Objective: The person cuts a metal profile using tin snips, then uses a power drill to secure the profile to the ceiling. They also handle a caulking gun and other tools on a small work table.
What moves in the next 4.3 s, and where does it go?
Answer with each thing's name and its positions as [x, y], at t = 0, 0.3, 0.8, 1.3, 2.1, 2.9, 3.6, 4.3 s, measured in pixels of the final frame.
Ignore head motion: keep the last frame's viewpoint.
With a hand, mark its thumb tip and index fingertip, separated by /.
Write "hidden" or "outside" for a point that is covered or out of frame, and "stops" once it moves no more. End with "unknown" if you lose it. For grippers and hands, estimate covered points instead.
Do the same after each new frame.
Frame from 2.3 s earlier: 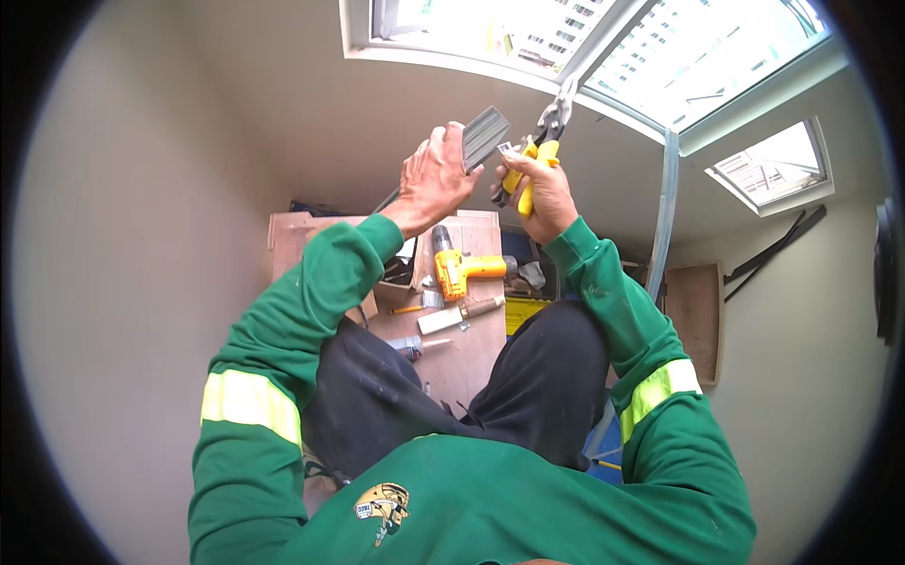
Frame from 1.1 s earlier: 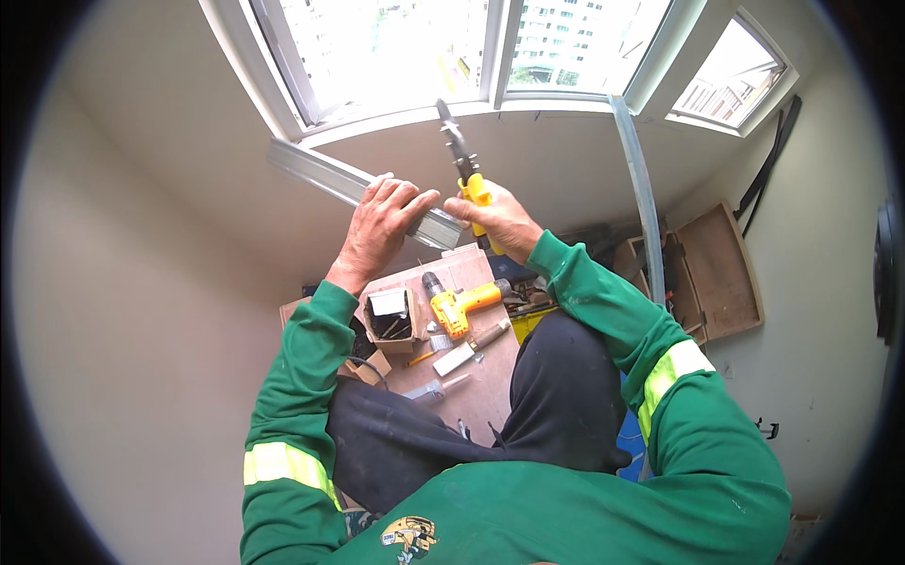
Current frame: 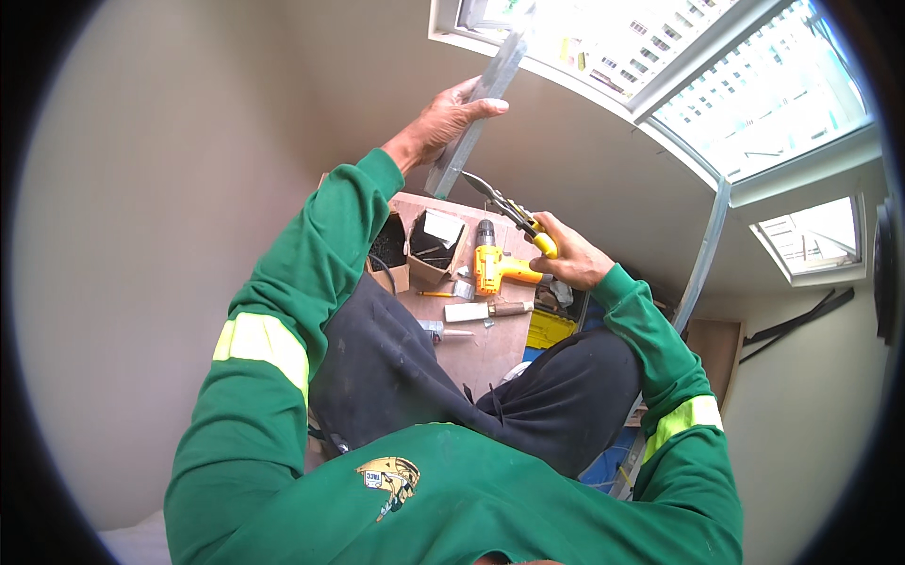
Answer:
short grey metal profile: [478, 113] [491, 112] [509, 115] [514, 127] [372, 33] [389, 43] [412, 55] [427, 86]
yellow-handled tin snips: [520, 218] [515, 224] [509, 225] [511, 232] [514, 188] [513, 176] [514, 175] [514, 217]
left hand: [506, 108]/[493, 82] [514, 117]/[507, 90] [525, 131]/[524, 106] [534, 141]/[529, 118] [411, 25]/[369, 27] [432, 37]/[390, 38] [443, 41]/[399, 41] [435, 54]/[408, 53]
right hand: [534, 263]/[532, 227] [534, 271]/[529, 225] [520, 275]/[521, 223] [533, 268]/[534, 247] [515, 239]/[522, 213] [509, 229]/[517, 203] [513, 228]/[520, 194] [512, 259]/[505, 246]

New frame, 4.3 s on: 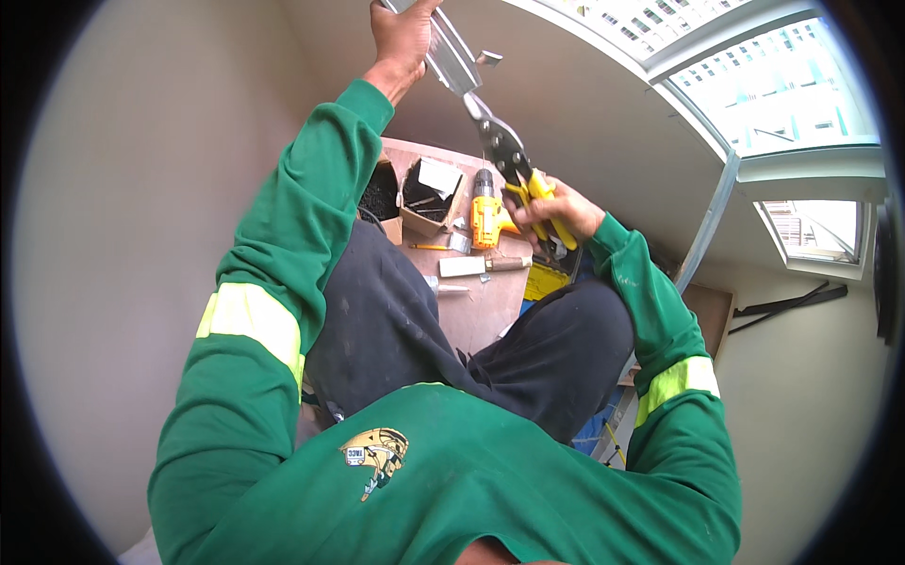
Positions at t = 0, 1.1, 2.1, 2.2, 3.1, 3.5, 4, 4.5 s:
short grey metal profile: [427, 25] [462, 42] [478, 51] [468, 36] [486, 48] stops
yellow-handled tin snips: [520, 169] [602, 102] [512, 174] [514, 173] [502, 180] stops
left hand: outside [490, 25]/[469, 18] [517, 54]/[498, 26] [509, 38]/[484, 6] [527, 66]/[498, 16] stops
right hand: [517, 215]/[509, 200] [575, 131]/[595, 130] [532, 231]/[528, 186] [533, 227]/[532, 192] [526, 234]/[522, 185] [525, 235]/[516, 176] [526, 229]/[515, 168] [527, 227]/[526, 191]

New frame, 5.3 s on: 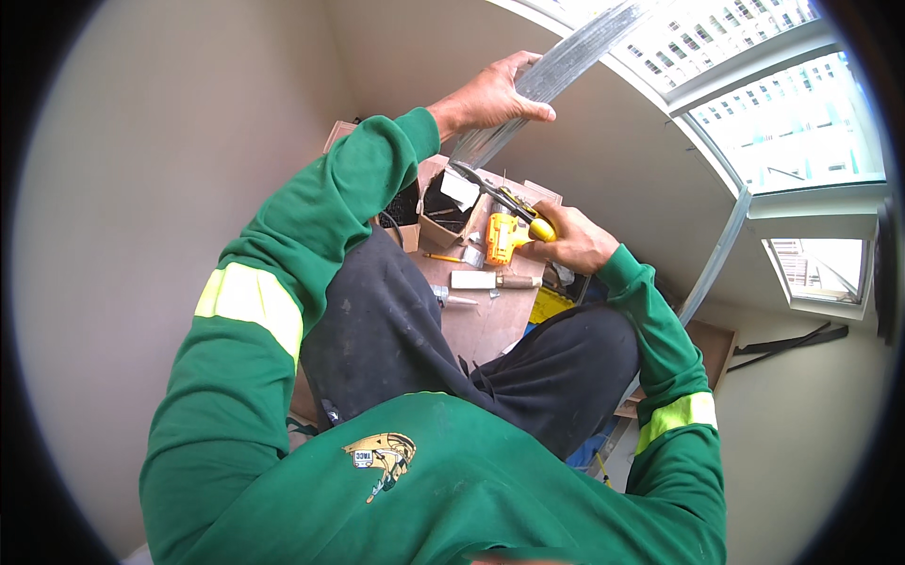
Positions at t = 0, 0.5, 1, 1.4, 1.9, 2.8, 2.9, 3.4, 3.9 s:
short grey metal profile: [542, 81] [542, 78] [546, 90] [542, 92] [525, 94] [551, 123] [533, 122] [474, 125] [467, 136]
yellow-handled tin snips: [511, 202] [510, 203] [518, 216] [512, 228] [509, 316] [624, 334] hidden hidden hidden
left hand: [555, 120]/[544, 63] [563, 117]/[550, 64] [566, 128]/[556, 73] [563, 128]/[548, 73] [542, 128]/[524, 75] [509, 124]/[543, 115] [488, 128]/[522, 117] [441, 127]/[471, 110] [434, 131]/[460, 118]
right hand: [529, 249]/[536, 229] [522, 253]/[526, 223] [532, 262]/[535, 245] [538, 259]/[542, 239] [527, 321]/[522, 292] [651, 358]/[643, 324] [605, 390]/[603, 345] [641, 330]/[622, 314] [450, 260]/[449, 235]

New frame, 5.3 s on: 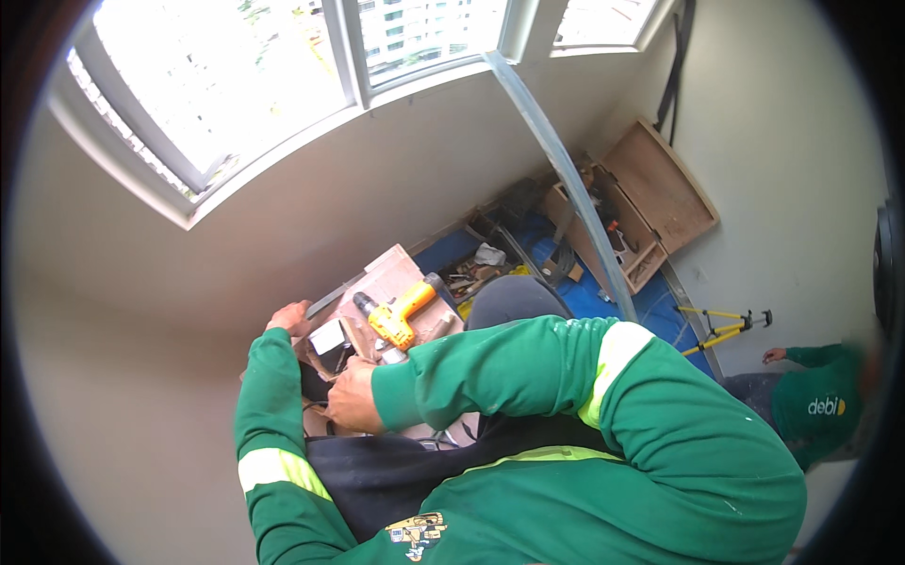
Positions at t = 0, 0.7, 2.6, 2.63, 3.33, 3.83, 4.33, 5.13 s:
left hand: [305, 322]/[310, 306] [304, 328]/[308, 311] [307, 330]/[307, 311] [307, 330]/[306, 311] [309, 331]/[297, 315] [308, 335]/[291, 324] [311, 334]/[294, 323] [314, 331]/[298, 319]
right hand: [362, 416]/[357, 408] [356, 423]/[356, 416] [328, 440]/[323, 426] [328, 440]/[324, 426] [346, 444]/[332, 433] [332, 456]/[323, 435] [334, 443]/[327, 426] [334, 429]/[334, 418]

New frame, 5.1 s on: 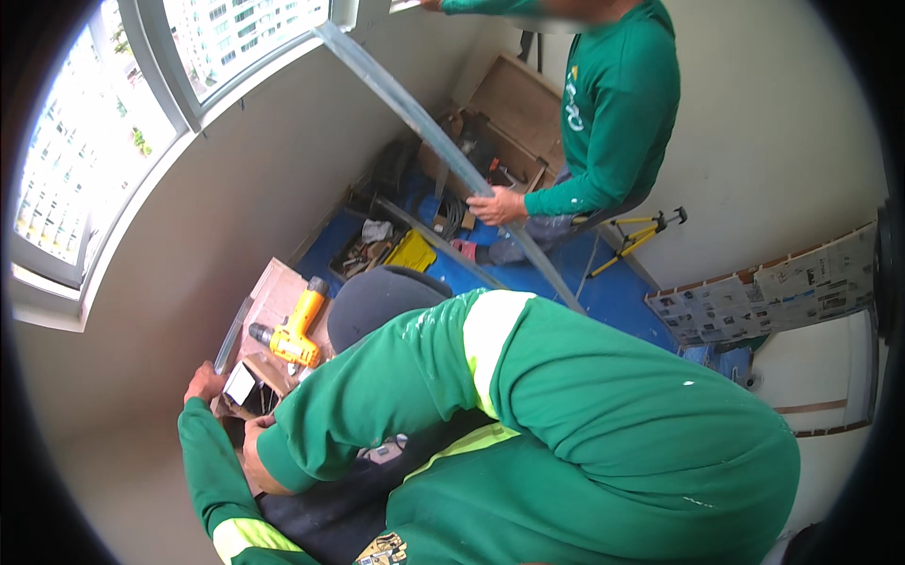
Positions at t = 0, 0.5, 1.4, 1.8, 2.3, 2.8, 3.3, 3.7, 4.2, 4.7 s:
short grey metal profile: [229, 345] [227, 343] [229, 346] [229, 343] [205, 335] [196, 327] [210, 340] [221, 341] stops
left hand: [227, 376]/[210, 369] [228, 379]/[209, 371] [227, 378]/[216, 371] [226, 378]/[214, 364] [219, 348]/[195, 353] [204, 338]/[188, 346] [215, 352]/[197, 349] [222, 361]/[203, 355] [223, 366]/[209, 362] [216, 366]/[206, 365]
right hand: [278, 472]/[274, 460] [292, 472]/[287, 463] [296, 468]/[292, 461] [297, 469]/[294, 462] [298, 467]/[294, 459] [164, 294]/[180, 287] [250, 395]/[233, 368] [260, 418]/[251, 404] [248, 411]/[248, 407] [257, 423]/[246, 416]

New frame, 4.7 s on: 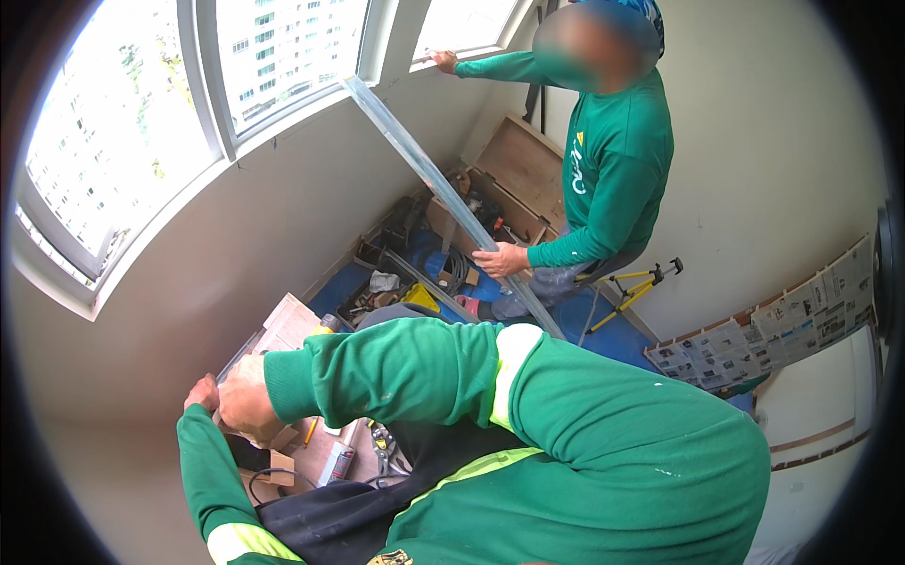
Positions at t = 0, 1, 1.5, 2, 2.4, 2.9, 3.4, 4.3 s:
right hand: [266, 437]/[255, 429] [273, 442]/[247, 432] [270, 439]/[262, 428] [274, 442]/[265, 430] [281, 449]/[267, 436] [295, 467]/[280, 458] stops

